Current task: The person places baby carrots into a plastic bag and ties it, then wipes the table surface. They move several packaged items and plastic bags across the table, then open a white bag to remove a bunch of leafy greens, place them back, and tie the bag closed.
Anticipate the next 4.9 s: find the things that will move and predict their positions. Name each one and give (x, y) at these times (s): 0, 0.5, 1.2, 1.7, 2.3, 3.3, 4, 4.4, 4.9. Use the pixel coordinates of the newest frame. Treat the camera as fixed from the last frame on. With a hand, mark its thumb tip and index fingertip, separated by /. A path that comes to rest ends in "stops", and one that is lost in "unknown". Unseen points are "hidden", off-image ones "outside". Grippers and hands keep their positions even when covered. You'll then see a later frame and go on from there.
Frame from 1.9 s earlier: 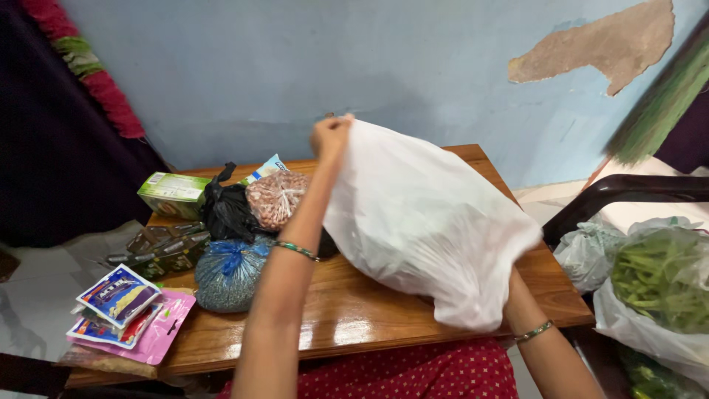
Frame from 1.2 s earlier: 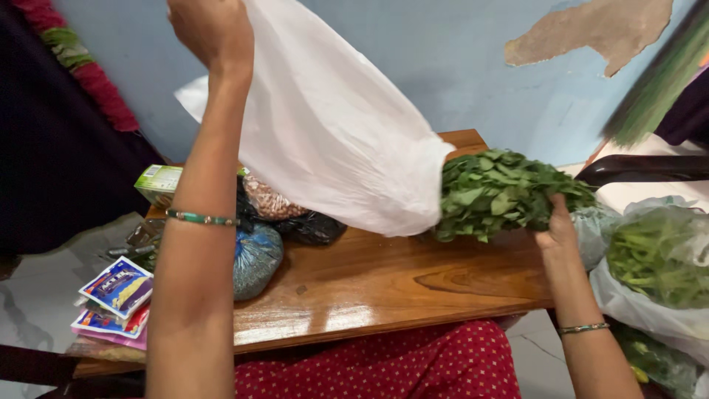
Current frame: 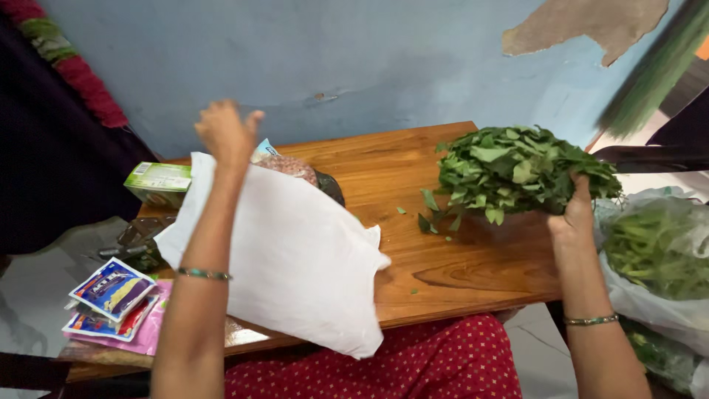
bunch of leafy greens: (521, 174) (505, 144) (410, 215) (420, 215) (421, 217) (426, 221) (423, 226) (429, 230) (419, 219)
left hand: (261, 114)/(233, 107) (407, 277)/(393, 249) (385, 232)/(366, 222) (400, 220)/(359, 211) (406, 209)/(361, 201) (389, 196)/(369, 203) (377, 194)/(337, 204) (398, 175)/(405, 190) (414, 204)/(391, 205)
right hand: (575, 166)/(565, 155) (553, 138)/(547, 128) (469, 256)/(439, 223) (442, 216)/(461, 185) (430, 208)/(457, 179) (455, 191)/(470, 192) (479, 178)/(491, 180) (403, 217)/(436, 184) (405, 230)/(434, 183)

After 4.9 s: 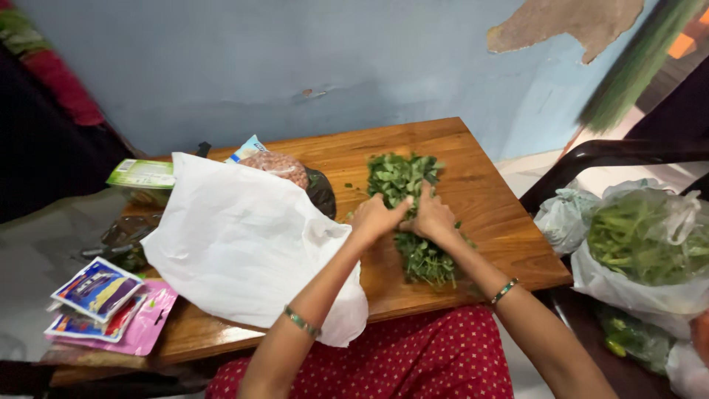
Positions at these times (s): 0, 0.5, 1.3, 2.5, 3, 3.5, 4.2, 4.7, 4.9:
white plastic bag: (249, 244) (257, 244) (251, 251) (257, 236) (251, 227) (317, 176) (359, 184) (362, 195) (358, 194)
bunch of leafy greens: (414, 216) (491, 163) (488, 167) (418, 183) (361, 221) (409, 245) (351, 187) (344, 208) (341, 209)
small leafy sprig: hidden hidden hidden hidden hidden hidden (376, 380) (346, 320) (367, 264)
left hand: (410, 201)/(387, 202) (342, 272)/(328, 255) (328, 270)/(320, 243) (303, 241)/(300, 183) (310, 223)/(336, 161) (364, 279)/(407, 207) (315, 191)/(306, 140) (322, 230)/(331, 175) (320, 234)/(327, 179)
right hand: (400, 228)/(429, 180) (489, 170)/(486, 177) (482, 179)/(497, 147) (447, 221)/(414, 229) (382, 270)/(378, 229) (381, 238)/(372, 227) (381, 261)/(376, 264) (383, 344)/(376, 337) (388, 285)/(380, 275)

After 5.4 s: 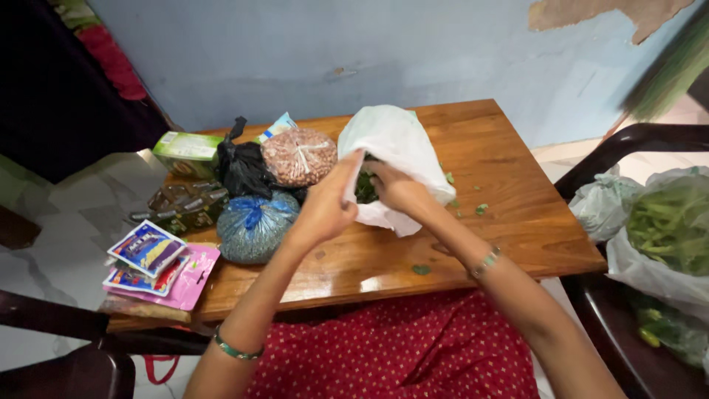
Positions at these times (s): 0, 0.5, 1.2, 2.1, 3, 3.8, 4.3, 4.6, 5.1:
white plastic bag: (393, 161) (363, 147) (358, 145) (413, 189) (425, 244) (423, 240) (425, 192) (423, 160) (427, 212)
bunch of leafy greens: (367, 183) (356, 173) (342, 160) hidden hidden hidden hidden hidden hidden
left hand: (352, 201)/(357, 144) (297, 148)/(282, 111) (299, 167)/(287, 124) (393, 193)/(423, 201) (380, 190)/(376, 172) (371, 163)/(370, 170) (371, 129)/(372, 132) (432, 56)/(433, 66) (430, 123)/(433, 107)
right hand: (374, 178)/(368, 169) (419, 275)/(401, 246) (421, 175)/(418, 150) (401, 248)/(398, 244) (367, 173)/(366, 172) (396, 141)/(391, 144) (475, 66)/(468, 80) (452, 71)/(454, 70) (429, 99)/(423, 104)

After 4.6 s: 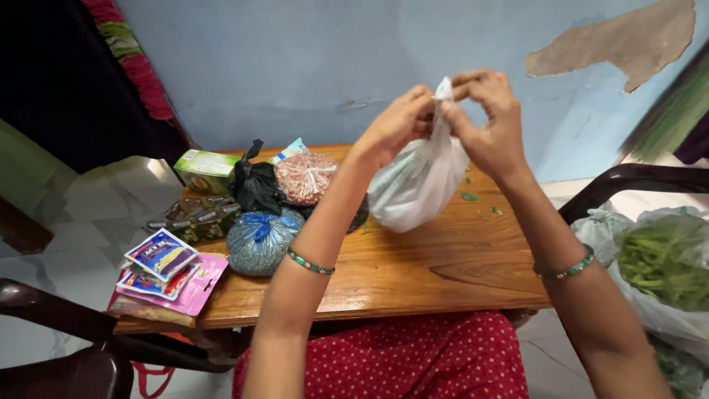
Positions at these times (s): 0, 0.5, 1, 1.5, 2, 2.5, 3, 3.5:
white plastic bag: (419, 177) (422, 223) (420, 207) (416, 206) (481, 198) outside outside outside
left hand: (432, 94)/(434, 103) (429, 150)/(432, 137) (422, 147)/(418, 151) (405, 154)/(398, 162) (513, 185)/(503, 160) (597, 270)/(600, 217) (579, 282)/(582, 244) (476, 257)/(470, 224)
right hand: (448, 107)/(450, 106) (430, 130)/(425, 134) (422, 165)/(423, 127) (445, 174)/(451, 177) (482, 196)/(493, 168) outside outside (532, 229)/(533, 202)

